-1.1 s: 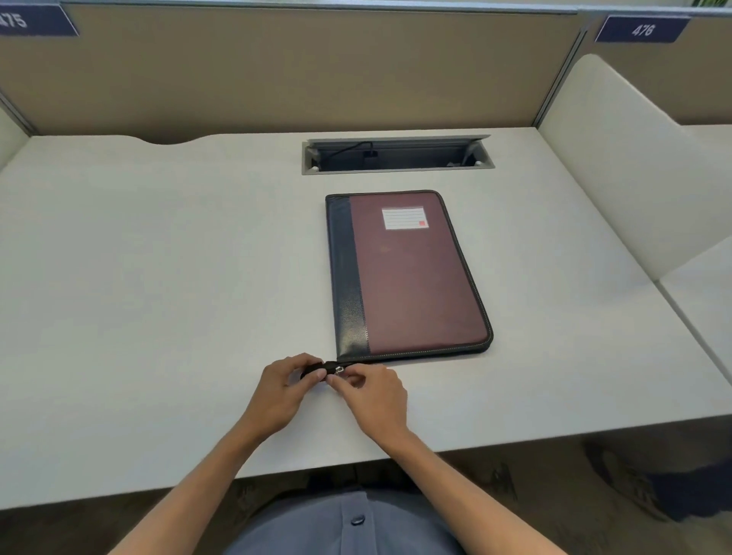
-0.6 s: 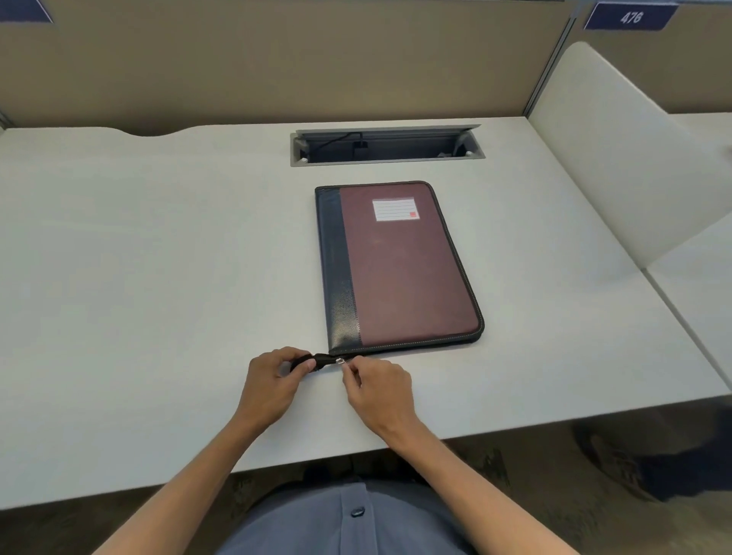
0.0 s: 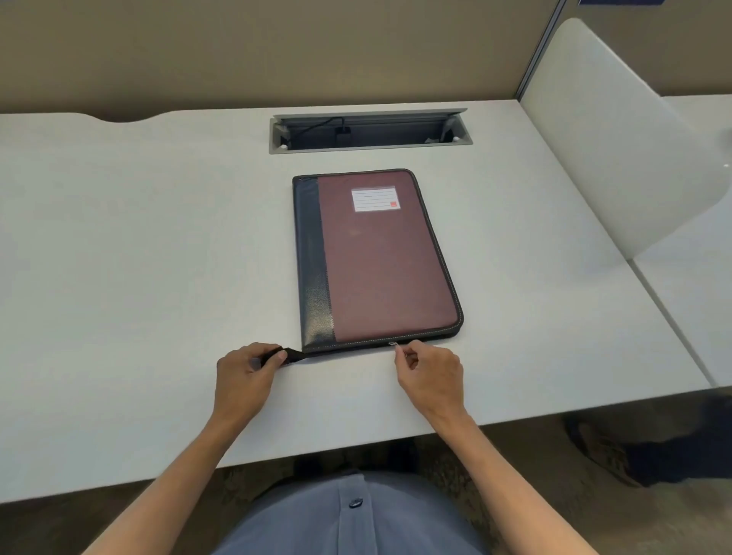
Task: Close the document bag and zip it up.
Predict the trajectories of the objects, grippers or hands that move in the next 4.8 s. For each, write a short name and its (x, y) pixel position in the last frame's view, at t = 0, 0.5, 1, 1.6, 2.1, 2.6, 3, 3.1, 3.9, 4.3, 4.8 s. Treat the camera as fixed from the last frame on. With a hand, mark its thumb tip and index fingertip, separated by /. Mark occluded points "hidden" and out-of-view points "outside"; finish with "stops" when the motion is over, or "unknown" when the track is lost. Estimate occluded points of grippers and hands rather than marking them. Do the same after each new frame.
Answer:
maroon and black zippered document bag: (371, 259) (374, 258) (379, 256) (379, 256) (379, 251) (377, 257) (374, 259) (374, 262) (373, 263) (371, 267) (367, 274)
left hand: (281, 353)/(285, 350) (282, 353)/(287, 350) (407, 341)/(396, 312) (429, 332)/(436, 306) (433, 325)/(436, 299) (432, 335)/(439, 307) (432, 338)/(437, 313) (432, 341)/(436, 318) (445, 327)/(430, 314) (421, 224)/(409, 226) (428, 175)/(415, 183)
right hand: (398, 348)/(403, 362) (459, 334)/(461, 343) (462, 332)/(461, 334) (474, 312)/(477, 320) (477, 302)/(476, 311) (454, 249)/(457, 259) (440, 216)/(442, 227) (439, 207)/(441, 219) (427, 183)/(423, 185) (429, 181)/(423, 181) (429, 176)/(427, 173)

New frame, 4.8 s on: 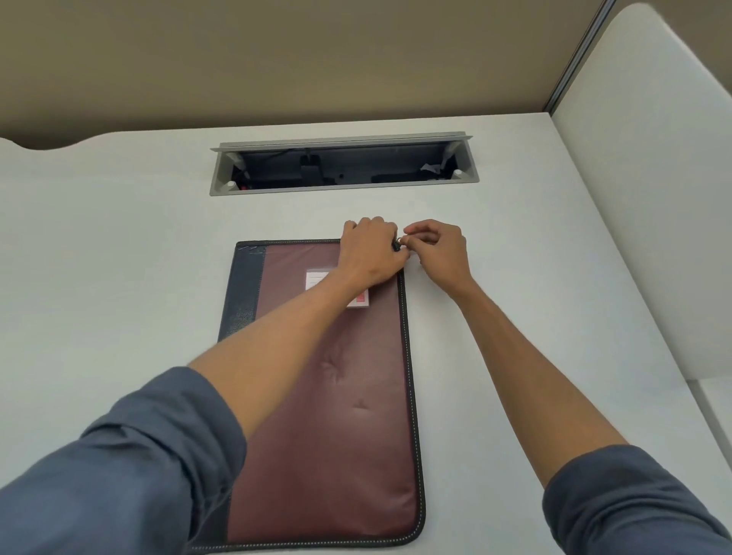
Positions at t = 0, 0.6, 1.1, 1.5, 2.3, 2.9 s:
maroon and black zippered document bag: (313, 375) (311, 377) (312, 375) (315, 375) (309, 380) (302, 349)
left hand: (405, 241)/(389, 245) (390, 230)/(380, 222) (316, 234)/(302, 227) (253, 238)/(244, 239) (247, 392)/(222, 341) (246, 357)/(220, 313)
right hand: (408, 240)/(406, 235) (393, 256)/(397, 258) (392, 258)/(398, 258) (392, 259)/(399, 258) (354, 368)/(384, 320) (345, 336)/(375, 292)

